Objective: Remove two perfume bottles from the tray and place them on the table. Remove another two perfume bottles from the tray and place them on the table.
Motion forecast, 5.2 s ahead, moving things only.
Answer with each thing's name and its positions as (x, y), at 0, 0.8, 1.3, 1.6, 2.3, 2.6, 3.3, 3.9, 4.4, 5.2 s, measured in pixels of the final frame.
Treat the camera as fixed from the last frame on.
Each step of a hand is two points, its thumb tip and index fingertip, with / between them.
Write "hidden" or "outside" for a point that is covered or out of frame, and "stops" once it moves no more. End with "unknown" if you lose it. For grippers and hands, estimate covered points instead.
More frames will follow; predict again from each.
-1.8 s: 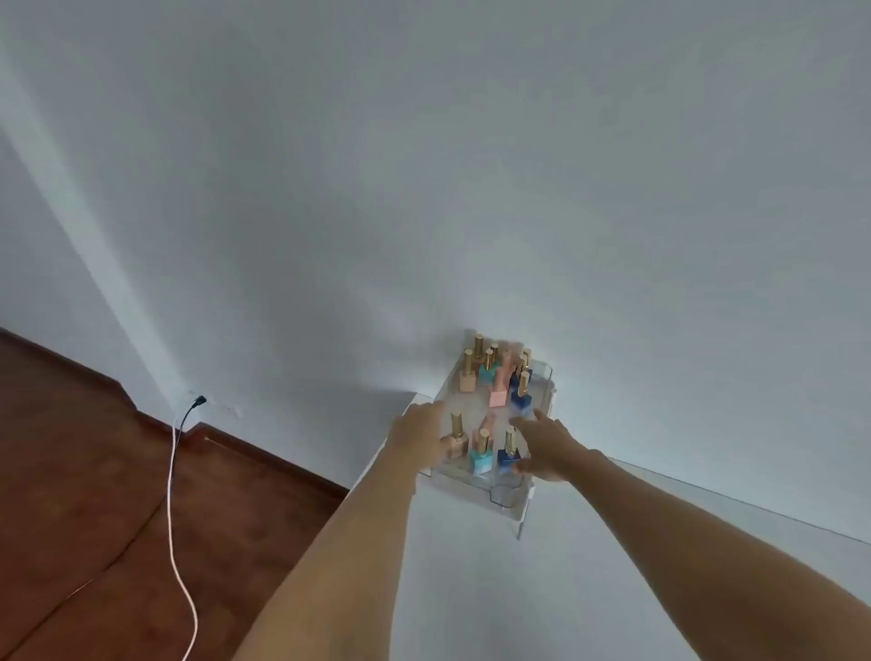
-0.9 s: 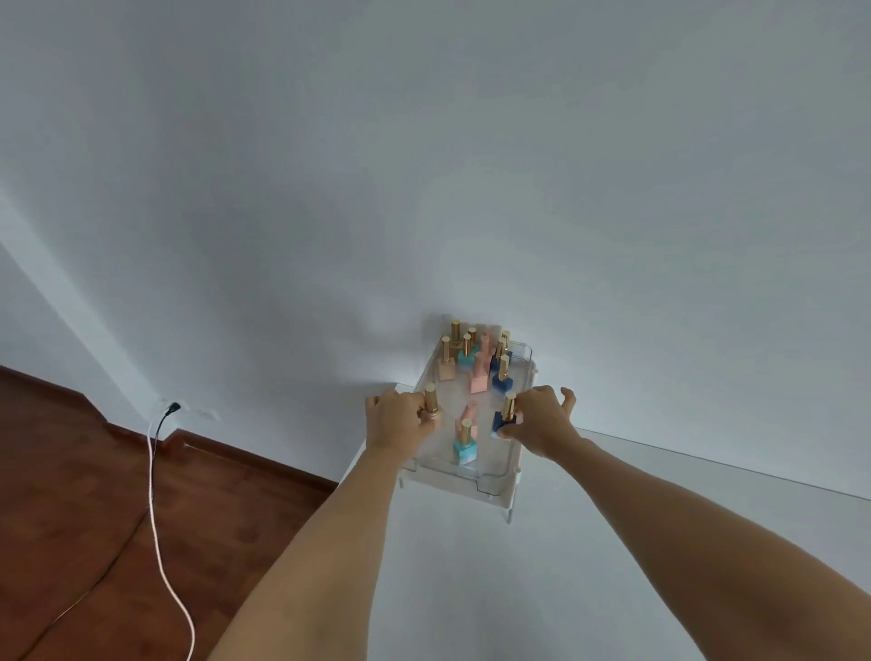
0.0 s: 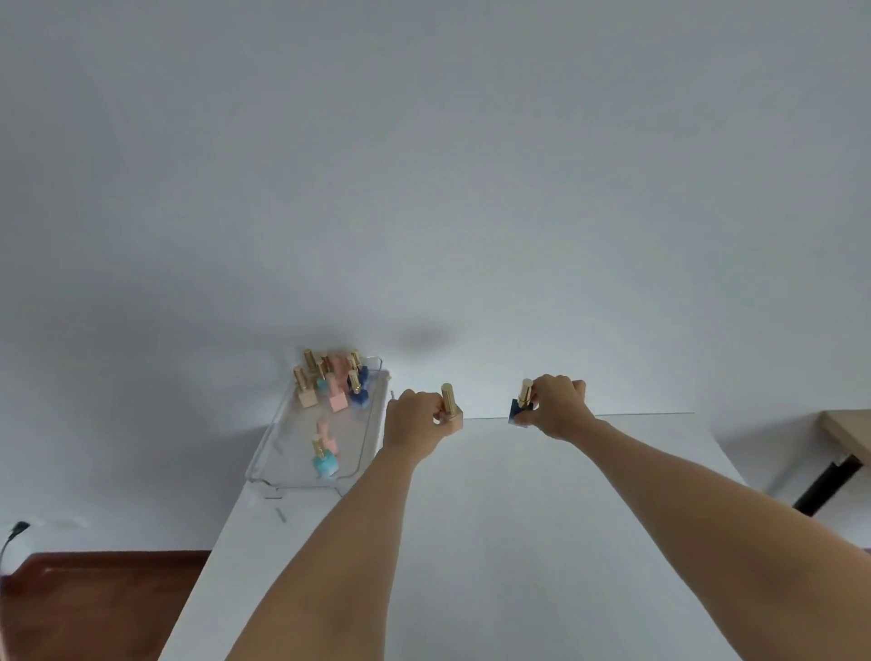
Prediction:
beige bottle with gold cap: (450, 406) (510, 543) (511, 571) stops
dark blue bottle with gold cap: (520, 403) (588, 547) (586, 577) stops
turquoise bottle with gold cap: (324, 459) (324, 459) (324, 459) (324, 459) (324, 459) (324, 459) (312, 453) (358, 426) (482, 516) (520, 649)
pink bottle with pink cap: (327, 438) (327, 438) (327, 438) (327, 438) (327, 438) (327, 438) (329, 432) (411, 403) (551, 489) (605, 652)
left hand: (458, 416)/(450, 419) (506, 549)/(505, 549) (507, 574)/(508, 570) (479, 552)/(477, 511) (315, 452)/(298, 441) (328, 457)/(310, 451) (317, 454)/(303, 451) (368, 427)/(350, 427) (493, 526)/(476, 517) (530, 659)/(514, 632)
right hand: (521, 416)/(534, 415) (589, 560)/(596, 563) (581, 584)/(583, 573) (558, 515)/(571, 503) (396, 418)/(398, 402) (350, 429)/(350, 413) (330, 438)/(331, 437) (415, 398)/(418, 410) (550, 489)/(558, 501) outside/(604, 652)

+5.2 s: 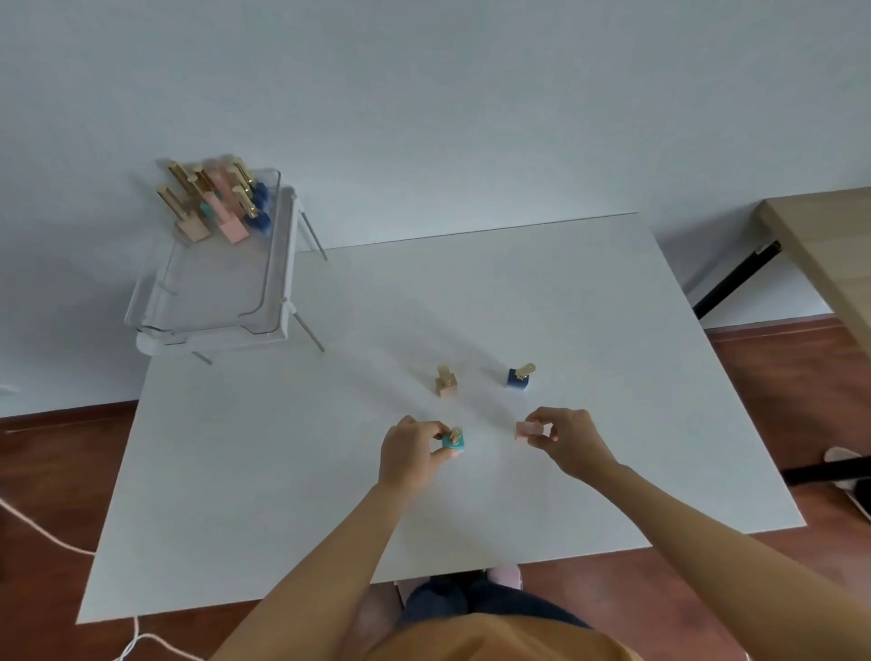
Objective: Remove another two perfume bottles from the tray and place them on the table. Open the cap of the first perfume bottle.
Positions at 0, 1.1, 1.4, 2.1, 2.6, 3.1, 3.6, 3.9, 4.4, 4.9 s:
beige bottle with gold cap: (445, 382) (440, 383) (444, 373) (420, 361) (426, 365) (431, 375) (431, 379) (432, 381) (426, 373) (458, 357)
left hand: (462, 445)/(449, 427) (458, 396)/(448, 384) (454, 383)/(446, 373) (431, 369)/(420, 356) (434, 370)/(421, 358) (440, 381)/(427, 369) (443, 386)/(429, 373) (443, 390)/(429, 378) (433, 390)/(425, 375) (451, 469)/(441, 429)
right hand: (531, 439)/(528, 430) (449, 378)/(440, 375) (474, 366)/(466, 362) (436, 330)/(462, 357) (456, 347)/(462, 356) (463, 366)/(459, 361) (462, 371)/(459, 368) (455, 362)/(463, 367) (450, 356)/(455, 359) (463, 337)/(469, 338)

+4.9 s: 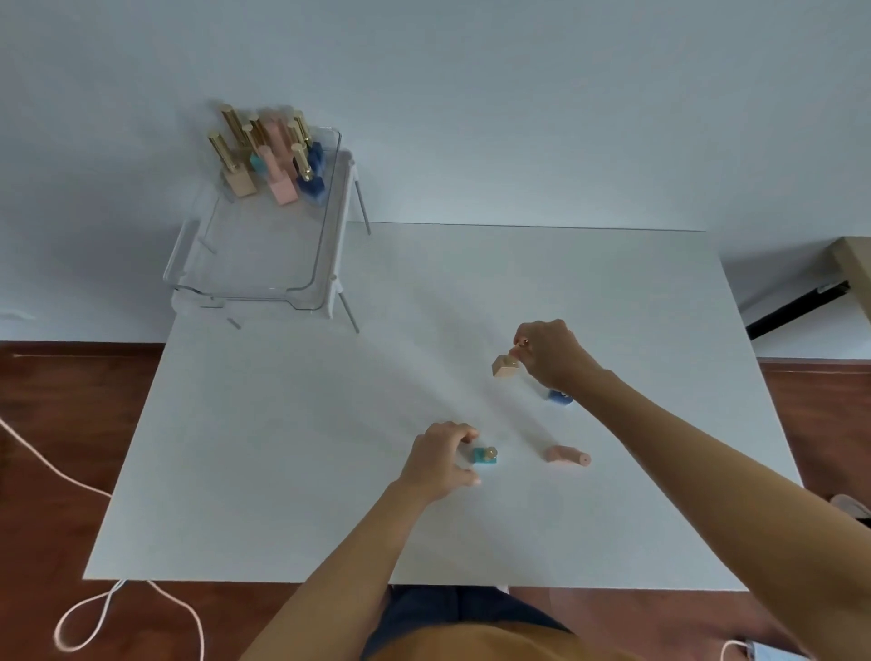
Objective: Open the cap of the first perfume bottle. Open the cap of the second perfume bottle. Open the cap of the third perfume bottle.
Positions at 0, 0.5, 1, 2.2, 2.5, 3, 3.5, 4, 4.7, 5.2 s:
turquoise bottle with gold cap: (483, 454) (482, 445) (485, 421) (501, 395) (506, 400) (506, 419) (477, 409) (479, 417) stops
pink bottle with pink cap: (566, 455) (566, 455) (566, 455) (566, 455) (566, 455) (566, 455) (566, 455) (566, 454) (586, 460) (579, 433)
left hand: (483, 481)/(475, 435) (489, 457)/(478, 437) (492, 428)/(482, 405) (511, 401)/(499, 381) (515, 405)/(505, 383) (513, 424)/(502, 402) (484, 416)/(474, 402) (460, 449)/(453, 439) (582, 466)/(570, 454) (571, 433)/(564, 425)
right hand: (516, 345)/(520, 346) (504, 350)/(516, 333) (513, 404)/(511, 405) (527, 374)/(551, 399) (536, 390)/(531, 385) (528, 403)/(527, 399) (559, 436)/(556, 422) (579, 457)/(576, 455) (627, 461)/(621, 455) (620, 431)/(621, 431)

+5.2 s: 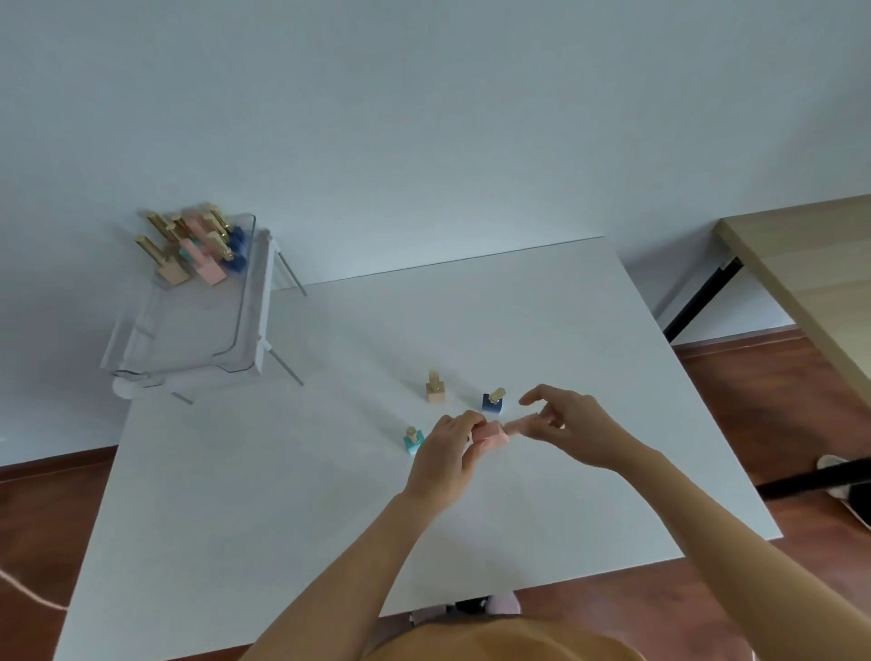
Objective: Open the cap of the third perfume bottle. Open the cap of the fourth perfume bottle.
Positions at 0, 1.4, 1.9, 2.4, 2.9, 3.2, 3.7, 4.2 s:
dark blue bottle with gold cap: (493, 401) (493, 401) (493, 401) (494, 402) (510, 396) (508, 394) (518, 393) (532, 394)
pink bottle with pink cap: (497, 432) (502, 424) (537, 438) stops
left hand: (487, 433)/(482, 427) (493, 425)/(486, 417) (491, 425)/(482, 388) (501, 415)/(490, 406) (512, 400)/(500, 387) (512, 399)/(501, 388) (521, 399)/(510, 386) (535, 400)/(523, 386)
right hand: (523, 421)/(527, 421) (527, 403)/(528, 415) (548, 422)/(549, 424) (536, 414)/(537, 391) (522, 379)/(529, 387) (517, 371)/(536, 384) (527, 367)/(557, 378) (543, 376)/(549, 369)

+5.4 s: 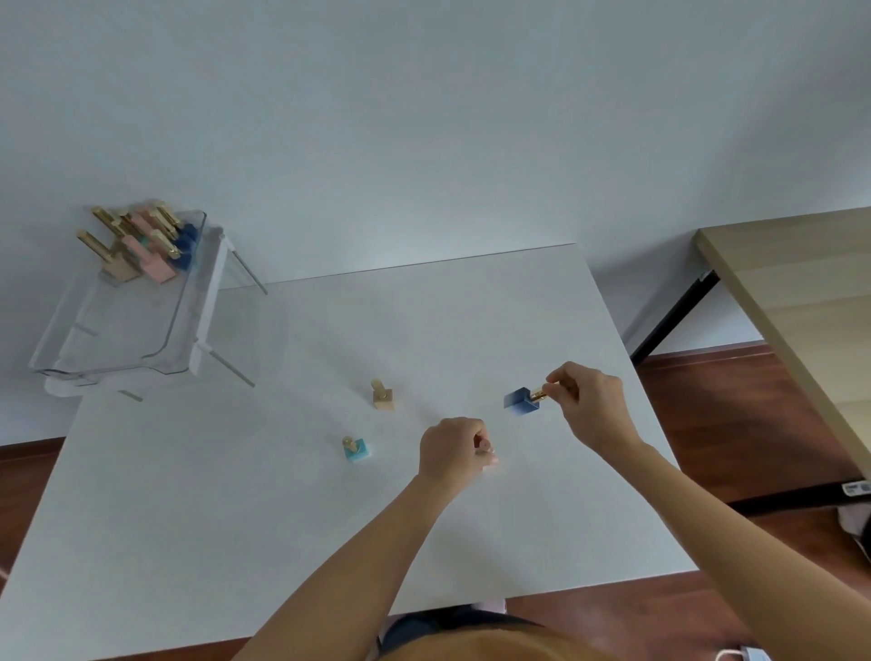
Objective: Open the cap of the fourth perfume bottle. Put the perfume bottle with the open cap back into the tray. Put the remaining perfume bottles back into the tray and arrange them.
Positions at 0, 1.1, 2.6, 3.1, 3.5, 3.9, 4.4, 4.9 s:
beige bottle with gold cap: (381, 395) (381, 395) (381, 395) (381, 395) (373, 391) (323, 367) (144, 306) (105, 282)
dark blue bottle with gold cap: (524, 399) (168, 264) (166, 265) (166, 265) (166, 265) (166, 265) (166, 265) hidden
turquoise bottle with gold cap: (355, 448) (355, 448) (355, 448) (355, 448) (355, 448) (353, 443) (233, 298) (116, 279)
pink bottle with pink cap: (487, 457) (111, 287) (146, 264) stops
left hand: (490, 453)/(483, 447) (94, 287)/(82, 282) (226, 312)/(227, 292) (378, 388)/(391, 369) (367, 390)/(363, 387) (312, 365)/(310, 357) (122, 302)/(117, 293) (83, 275)/(79, 267)
right hand: (552, 385)/(554, 389) (188, 241)/(192, 243) (281, 276)/(287, 273) (395, 413)/(397, 410) (358, 456)/(359, 426) (343, 435)/(343, 432) (221, 282)/(221, 277) (101, 254)/(92, 248)

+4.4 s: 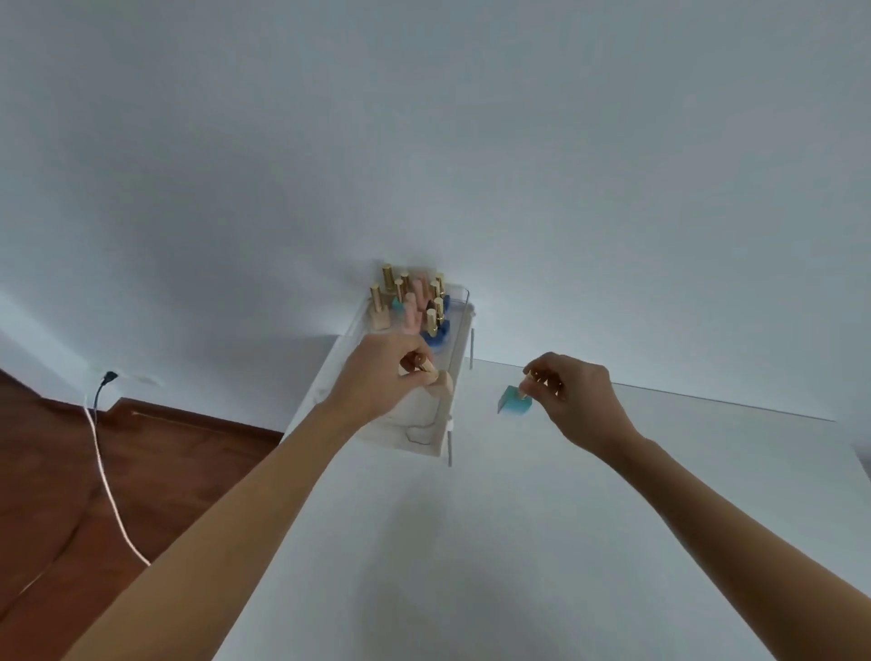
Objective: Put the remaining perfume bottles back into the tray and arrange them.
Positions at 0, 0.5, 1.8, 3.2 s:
beige bottle with gold cap: (437, 380) (377, 333) hidden (385, 310)
turquoise bottle with gold cap: (517, 398) (398, 338) hidden (398, 312)
left hand: (434, 378)/(432, 368) (371, 326)/(370, 318) (410, 342)/(404, 275) (379, 307)/(377, 304)
right hand: (525, 385)/(526, 380) (404, 317)/(397, 309) (425, 334)/(445, 301) (436, 332)/(447, 328)

